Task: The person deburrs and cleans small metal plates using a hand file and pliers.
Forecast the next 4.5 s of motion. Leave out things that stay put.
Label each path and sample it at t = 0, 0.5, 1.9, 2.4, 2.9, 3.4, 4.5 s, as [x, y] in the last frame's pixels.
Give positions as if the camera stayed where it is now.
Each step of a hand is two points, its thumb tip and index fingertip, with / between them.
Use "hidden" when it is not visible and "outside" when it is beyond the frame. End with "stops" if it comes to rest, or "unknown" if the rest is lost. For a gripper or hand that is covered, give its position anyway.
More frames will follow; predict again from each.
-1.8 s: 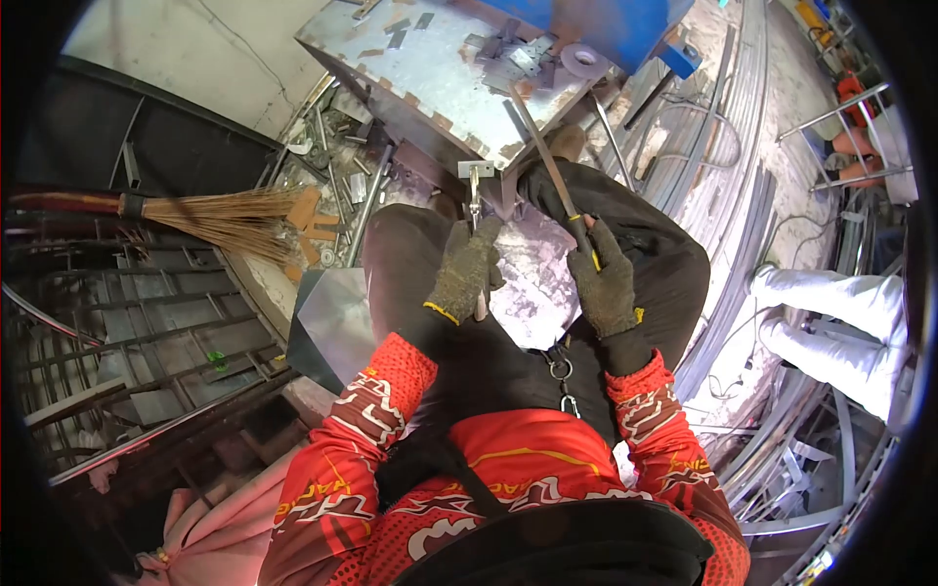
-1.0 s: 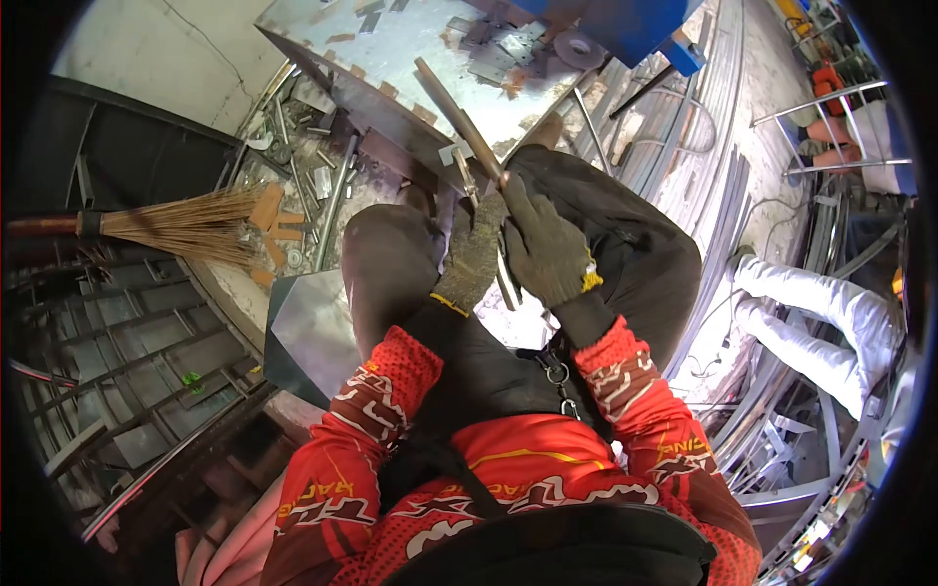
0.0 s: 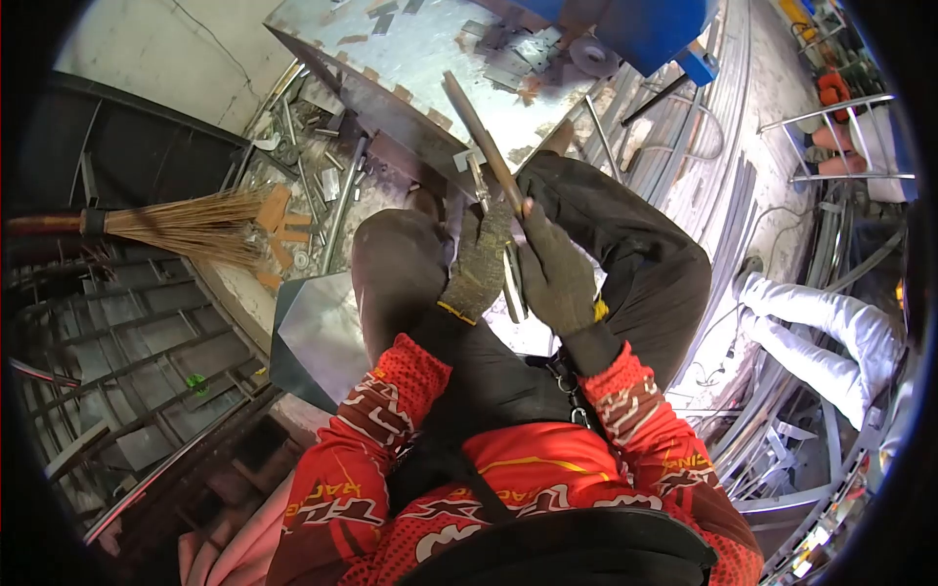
long metal hand file: [501, 170] [573, 190] [514, 210] [509, 180] [501, 180] [505, 184] [488, 149]
locking pliers with black and yellow handle: [495, 234] [493, 240] [476, 259] [469, 247] [472, 252] [480, 253] [472, 250]
small rectangular metal plate: [469, 158] [482, 157] [479, 188] [481, 174] [482, 182] [490, 184] [491, 178]
left hand: [493, 206]/[507, 211] [486, 224]/[518, 222] [467, 232]/[505, 236] [463, 220]/[500, 227] [472, 227]/[504, 234] stops
right hand: [525, 249]/[530, 200] [580, 284]/[595, 242] [567, 285]/[558, 243] [566, 258]/[557, 218] [553, 254]/[546, 213] [553, 257]/[545, 215] [537, 222]/[534, 182]

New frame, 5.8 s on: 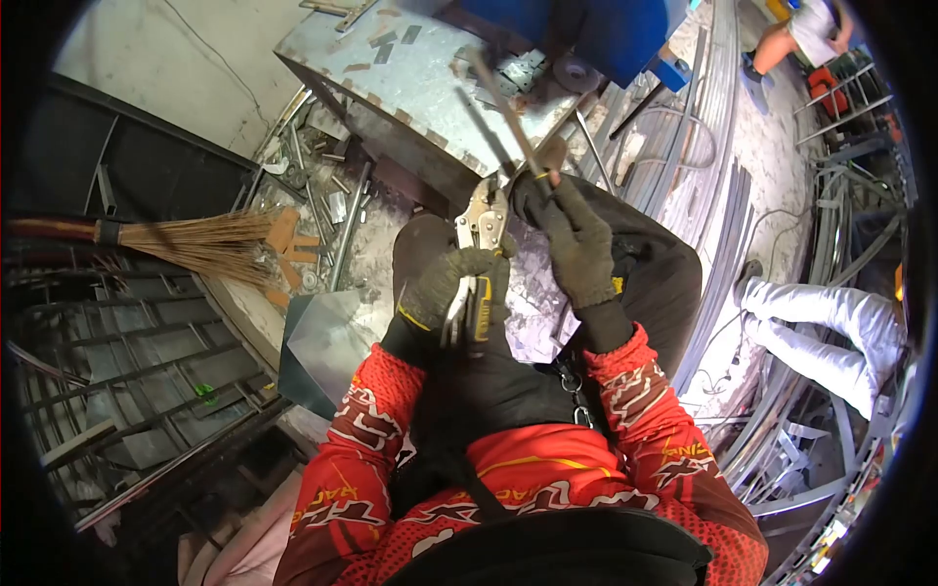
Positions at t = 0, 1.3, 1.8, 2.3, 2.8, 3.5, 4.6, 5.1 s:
long metal hand file: [525, 144] [526, 199] [524, 202] [501, 161] [510, 182] [514, 199] [509, 183] [509, 190]
locking pliers with black and yellow handle: [476, 259] [476, 196] [478, 195] [477, 195] [467, 182] [470, 185] stops
small rectangular metal plate: [494, 180] [484, 180] [486, 179] [482, 179] [468, 161] [473, 165] stops
left hand: [481, 256]/[507, 255] [489, 208]/[452, 168] [492, 208]/[464, 181] [501, 200]/[464, 180] [486, 202]/[457, 175] [492, 206]/[473, 186] stops
right hand: [544, 215]/[548, 178] [558, 269]/[559, 237] [558, 272]/[556, 241] [541, 228]/[538, 196] [541, 238]/[535, 212] [536, 274]/[532, 244] [534, 244]/[533, 215] [530, 246]/[529, 212]

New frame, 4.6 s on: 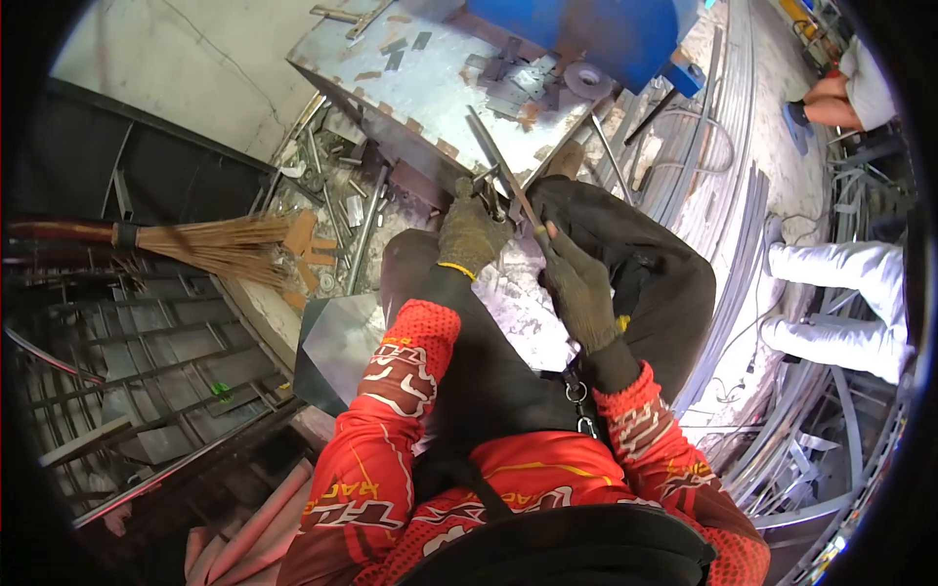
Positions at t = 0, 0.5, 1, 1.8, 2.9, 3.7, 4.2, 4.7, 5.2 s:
long metal hand file: [519, 193] [519, 200] [511, 175] [600, 152] [634, 170] [586, 177] [576, 212] [532, 234] [495, 200]
locking pliers with black and yellow handle: [485, 196] [484, 198] [490, 199] [505, 294] [517, 301] [502, 318] [457, 271] [440, 257] [443, 262]
small rectangular metal plate: [487, 174] [487, 174] [493, 175] [516, 214] [546, 241] [507, 217] [462, 188] [483, 192] [479, 194]
left hand: [510, 221]/[489, 198] [511, 217]/[490, 198] [509, 221]/[480, 197] [533, 273]/[539, 248] [550, 305]/[544, 265] [459, 249]/[530, 241] [470, 235]/[491, 237] [470, 224]/[467, 236] [481, 229]/[476, 228]
right hand: [543, 255]/[543, 226] [540, 257]/[540, 222] [518, 239]/[515, 212] [551, 249]/[556, 223] [577, 263]/[577, 249] [574, 287]/[604, 222] [584, 304]/[606, 245] [560, 308]/[564, 264] [531, 269]/[524, 221]

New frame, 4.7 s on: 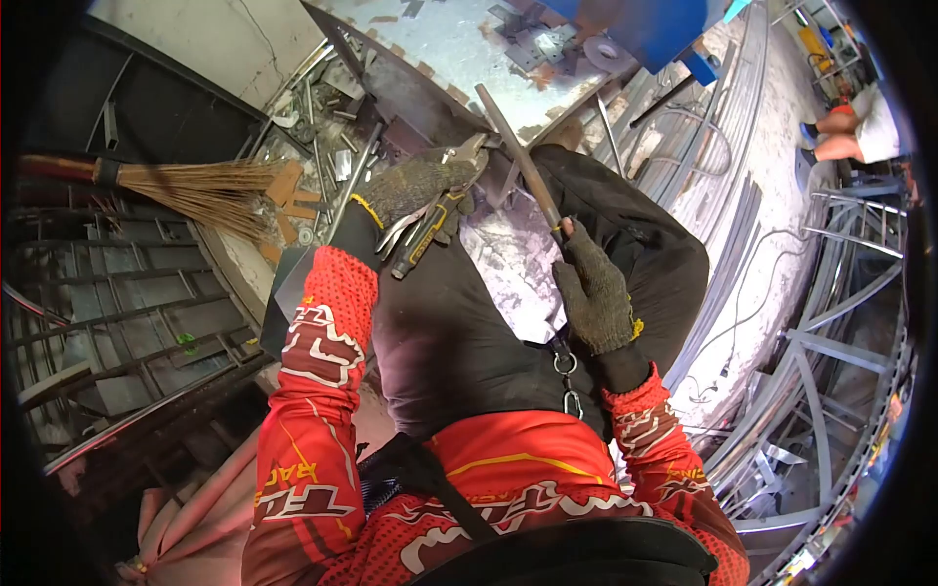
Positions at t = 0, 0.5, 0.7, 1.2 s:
long metal hand file: [538, 188] [504, 148] [534, 192] [527, 180]
left hand: [474, 170]/[468, 185] [485, 177]/[477, 179] [482, 171]/[471, 187] [487, 192]/[485, 181]
right hand: [560, 268]/[568, 222] [533, 224]/[533, 172] [555, 272]/[561, 221] [549, 263]/[551, 211]

